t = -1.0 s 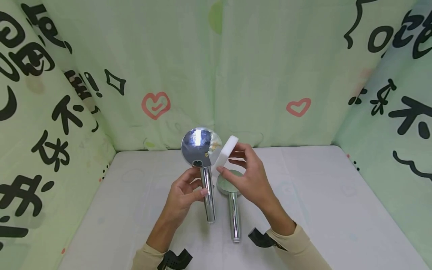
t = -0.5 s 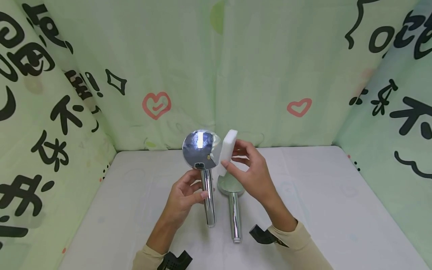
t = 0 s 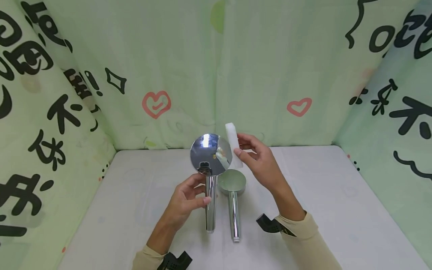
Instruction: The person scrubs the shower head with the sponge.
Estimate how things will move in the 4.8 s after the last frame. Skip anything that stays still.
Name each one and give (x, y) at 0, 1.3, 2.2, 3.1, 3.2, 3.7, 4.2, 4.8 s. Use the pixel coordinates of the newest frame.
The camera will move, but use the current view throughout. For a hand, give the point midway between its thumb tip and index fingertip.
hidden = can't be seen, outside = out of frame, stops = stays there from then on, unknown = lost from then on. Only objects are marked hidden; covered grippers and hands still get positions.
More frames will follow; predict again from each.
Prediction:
large chrome shower head: (211, 168) (207, 162) (217, 171) (222, 175) (222, 175) (220, 179) (218, 179) (213, 181)
white sponge block: (234, 144) (232, 152) (234, 138) (214, 138) (212, 140) (201, 156) (196, 159) (195, 157)
left hand: (217, 186) (217, 181) (221, 188) (225, 191) (226, 191) (226, 188) (223, 183) (218, 180)
right hand: (241, 143) (243, 146) (243, 137) (219, 137) (216, 140) (208, 156) (205, 157) (204, 159)

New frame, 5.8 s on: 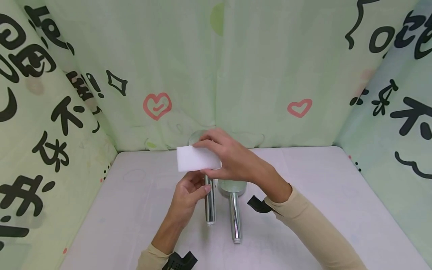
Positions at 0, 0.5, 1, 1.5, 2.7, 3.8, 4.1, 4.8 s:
large chrome shower head: (208, 180) (205, 174) (205, 171) (208, 169) (206, 170) (205, 171) (208, 165) (212, 166)
white sponge block: (198, 158) (202, 158) (205, 155) (206, 151) (207, 154) (208, 155) (210, 147) (214, 136)
right hand: (206, 158) (210, 160) (214, 157) (214, 152) (215, 155) (218, 155) (219, 149) (221, 138)

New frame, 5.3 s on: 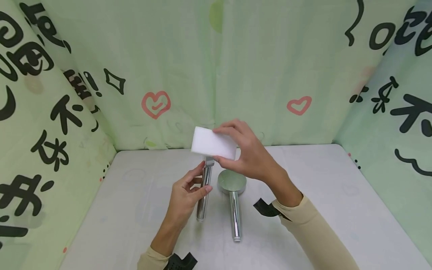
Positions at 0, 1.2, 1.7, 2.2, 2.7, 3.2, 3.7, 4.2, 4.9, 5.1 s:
large chrome shower head: (209, 164) (209, 167) (214, 167) (217, 169) (217, 169) (213, 166) (213, 167) (215, 166) (201, 166) (201, 165)
white sponge block: (213, 143) (214, 144) (223, 134) (224, 132) (227, 135) (229, 148) (228, 146) (221, 133) (215, 150) (214, 146)
left hand: (215, 173) (216, 177) (218, 181) (219, 184) (219, 184) (219, 183) (218, 183) (216, 180) stops
right hand: (222, 145) (223, 146) (230, 135) (234, 134) (235, 138) (236, 146) (235, 142) (231, 136) (223, 152) (222, 147)

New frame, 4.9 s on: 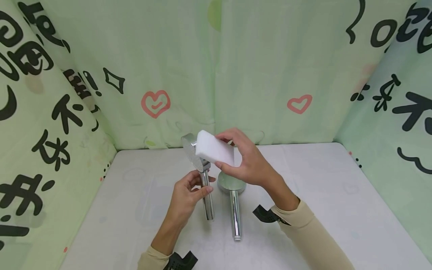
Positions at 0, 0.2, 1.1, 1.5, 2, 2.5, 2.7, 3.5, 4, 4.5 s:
large chrome shower head: (201, 165) (201, 164) (198, 164) (198, 162) (198, 160) (196, 156) (196, 155) (201, 155) stops
white sponge block: (215, 149) (213, 145) (218, 149) (220, 151) (219, 155) (215, 169) (214, 177) (217, 180) (218, 181) (218, 172)
left hand: (217, 179) (216, 177) (212, 175) (209, 172) (211, 172) (210, 167) (210, 166) (213, 167) stops
right hand: (222, 151) (222, 146) (226, 151) (226, 152) (224, 156) (221, 167) (220, 173) (222, 180) (223, 178) (225, 173)

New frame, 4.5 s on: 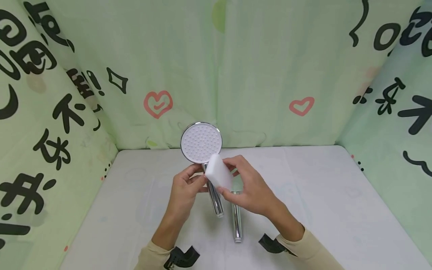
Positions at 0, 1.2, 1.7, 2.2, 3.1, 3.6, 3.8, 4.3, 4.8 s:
large chrome shower head: (204, 155) (217, 165) (216, 161) (215, 154) (218, 167) (217, 166) (217, 166) (216, 159) (217, 164)
white sponge block: (219, 173) (222, 146) (216, 157) (216, 161) (226, 136) (221, 148) (220, 152) (222, 154) (223, 145)
left hand: (215, 169) (226, 177) (223, 175) (222, 174) (226, 179) stops
right hand: (226, 175) (232, 146) (227, 159) (226, 161) (235, 137) (231, 149) (230, 153) (232, 155) (237, 149)

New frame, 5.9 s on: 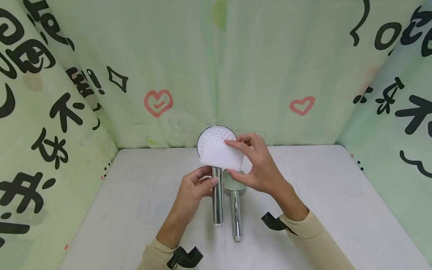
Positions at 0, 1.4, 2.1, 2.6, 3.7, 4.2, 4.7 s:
white sponge block: (221, 154) (220, 154) (223, 144) (226, 142) (221, 146) (223, 140) (222, 147)
right hand: (233, 156) (232, 157) (235, 148) (238, 147) (234, 149) (235, 144) (234, 150)

